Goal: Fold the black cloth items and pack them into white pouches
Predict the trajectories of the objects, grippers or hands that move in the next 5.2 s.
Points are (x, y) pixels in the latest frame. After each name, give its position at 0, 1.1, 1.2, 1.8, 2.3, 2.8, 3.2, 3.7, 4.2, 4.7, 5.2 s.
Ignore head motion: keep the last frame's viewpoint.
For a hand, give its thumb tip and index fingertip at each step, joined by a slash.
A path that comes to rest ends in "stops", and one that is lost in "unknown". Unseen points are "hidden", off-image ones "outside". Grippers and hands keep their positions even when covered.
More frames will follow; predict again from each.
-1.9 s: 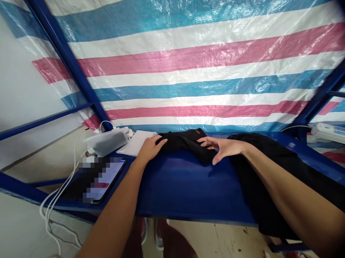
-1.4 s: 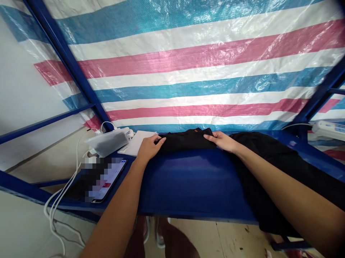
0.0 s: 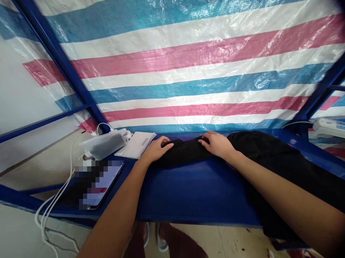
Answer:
black cloth balaclava: (184, 152) (184, 184) (189, 179) (192, 175) (185, 165) (185, 163) (184, 146) (186, 144) (186, 148) (194, 158) (192, 169)
left hand: (172, 144)/(170, 142) (184, 157)/(182, 150) (184, 157)/(182, 149) (180, 151)/(182, 146) (174, 146)/(175, 141) (182, 146)/(186, 150) (175, 138)/(185, 147) (182, 145)/(183, 142) (179, 145)/(177, 140) (185, 155)/(183, 142) (188, 157)/(188, 146)
right hand: (200, 141)/(201, 140) (192, 150)/(187, 149) (192, 151)/(186, 147) (190, 151)/(188, 148) (207, 186)/(183, 156) (198, 174)/(184, 161) (193, 145)/(192, 153) (191, 149)/(188, 145) (193, 146)/(195, 142) (192, 145)/(198, 142) (192, 153)/(192, 150)

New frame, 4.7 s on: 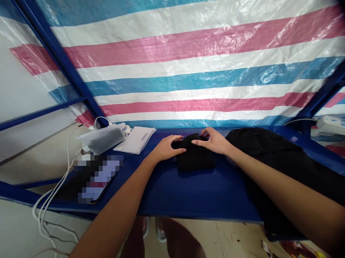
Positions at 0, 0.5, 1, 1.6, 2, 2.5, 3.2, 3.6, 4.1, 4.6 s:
black cloth balaclava: (195, 153) (193, 165) (190, 167) (188, 138) (188, 140) (191, 142) (192, 140) (192, 139) (192, 144) (192, 143)
left hand: (186, 150)/(184, 138) (189, 152)/(189, 142) (189, 153)/(187, 152) (182, 147)/(188, 144) (190, 144)/(189, 143) (186, 140)/(190, 138) (183, 142)/(190, 141) (188, 144)/(189, 139) (191, 149)/(191, 140) (190, 143)/(191, 140)
right hand: (193, 141)/(200, 138) (193, 149)/(194, 146) (194, 153)/(193, 149) (196, 148)/(195, 145) (194, 144)/(192, 144) (194, 139)/(194, 136) (194, 147)/(192, 142) (194, 146)/(191, 137) (195, 142)/(192, 140) (195, 146)/(191, 141)

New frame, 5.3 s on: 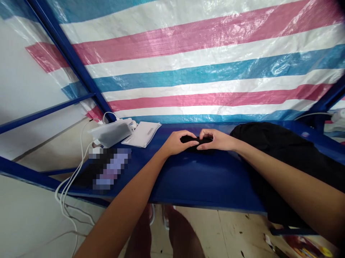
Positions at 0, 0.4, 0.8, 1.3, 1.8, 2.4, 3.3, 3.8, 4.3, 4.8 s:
black cloth balaclava: (195, 141) (199, 132) (203, 129) (199, 131) (201, 132) (202, 137) (197, 136) (200, 136) (195, 133) (199, 131)
translucent white pouch: (142, 133) (142, 133) (146, 130) (175, 125) (187, 119) (189, 127) (189, 135) (192, 136) (192, 135) (196, 132)
left hand: (198, 141)/(197, 138) (154, 130)/(150, 129) (148, 133)/(149, 134) (170, 132)/(173, 123) (186, 135)/(192, 119) (191, 138)/(196, 125) (194, 144)/(196, 128) (196, 139)/(202, 133) (190, 133)/(197, 129) (191, 132)/(196, 126)
right hand: (199, 149)/(201, 142) (200, 139)/(199, 125) (208, 135)/(203, 124) (202, 138)/(198, 128) (200, 126)/(204, 127) (200, 128)/(197, 135) (202, 138)/(196, 133) (201, 138)/(198, 135) (201, 134)/(196, 132) (203, 129)/(200, 128)

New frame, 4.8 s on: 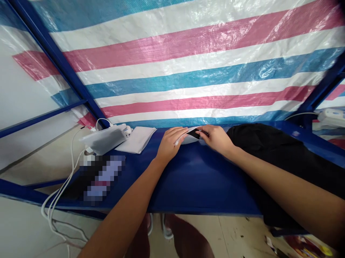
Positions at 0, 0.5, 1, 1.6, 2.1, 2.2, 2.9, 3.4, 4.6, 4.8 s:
black cloth balaclava: (193, 135) (194, 135) (192, 133) (190, 129) (156, 129) (136, 125) (135, 135) stops
translucent white pouch: (189, 136) (194, 135) (204, 132) (190, 129) (156, 128) (135, 124) (135, 135) stops
black cloth balaclava: (285, 158) (285, 158) (285, 158) (285, 158) (285, 158) (285, 158) (285, 158) (294, 172) (194, 178) (186, 191)
left hand: (185, 136)/(190, 130) (191, 141)/(195, 131) (188, 141)/(194, 137) (178, 129)/(182, 130) (137, 122)/(142, 129) (119, 124)/(125, 129) (167, 128)/(166, 118) (160, 136)/(159, 132) (179, 218)/(188, 202) (157, 227)/(174, 213)
right hand: (197, 132)/(194, 132) (203, 130)/(203, 130) (188, 146)/(181, 143) (209, 122)/(206, 121) (205, 127)/(205, 124) (204, 129)/(204, 124) (202, 135)/(201, 133) (227, 141)/(231, 129) (225, 239)/(200, 188) (246, 235)/(214, 205)

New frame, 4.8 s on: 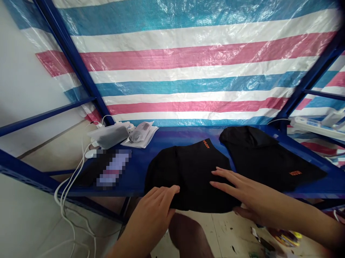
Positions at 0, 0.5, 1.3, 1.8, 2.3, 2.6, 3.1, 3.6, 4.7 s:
black cloth balaclava: (190, 175) (189, 176) (184, 157) (192, 171) (195, 169) (195, 170) (197, 138) (195, 147) (193, 132)
left hand: (167, 202)/(180, 191) (169, 209)/(180, 205) (166, 155)/(168, 152) (176, 170)/(175, 170) (176, 175)/(176, 171) (185, 201)/(197, 190) (191, 125)/(186, 132) (191, 139)/(183, 141) (189, 131)/(187, 131)
right hand: (235, 207)/(212, 183) (233, 207)/(210, 191) (201, 136)/(199, 135) (194, 133)/(195, 131) (186, 149)/(181, 141) (186, 152)/(179, 141) (206, 120)/(197, 127) (192, 140)/(196, 139) (197, 132)/(194, 129)

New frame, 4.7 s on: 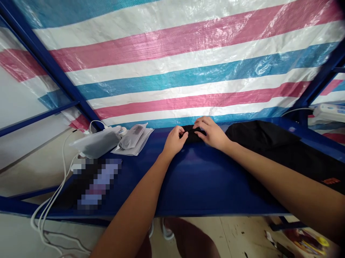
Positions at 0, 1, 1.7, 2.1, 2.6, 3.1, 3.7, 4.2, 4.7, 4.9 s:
black cloth balaclava: (191, 134) (190, 137) (191, 135) (192, 136) (190, 139) (189, 142) (190, 141) stops
translucent white pouch: hidden hidden hidden hidden hidden (137, 142) (139, 133) (175, 126) (187, 126) (184, 128)
left hand: (187, 132)/(185, 133) (188, 132)/(186, 136) (188, 132)/(188, 131) (188, 132)/(190, 132) (193, 140)/(193, 135) (156, 133)/(150, 132) (152, 127)/(149, 122) (171, 131)/(180, 120) (178, 131)/(186, 129) (176, 131)/(180, 124)
right hand: (196, 133)/(193, 130) (195, 131)/(191, 134) (192, 135)/(190, 133) (192, 133)/(190, 135) (193, 139)/(196, 139) (192, 137)/(197, 138) (193, 137)/(197, 139) (191, 140)/(187, 127) (190, 143)/(182, 131) (191, 141)/(184, 132)

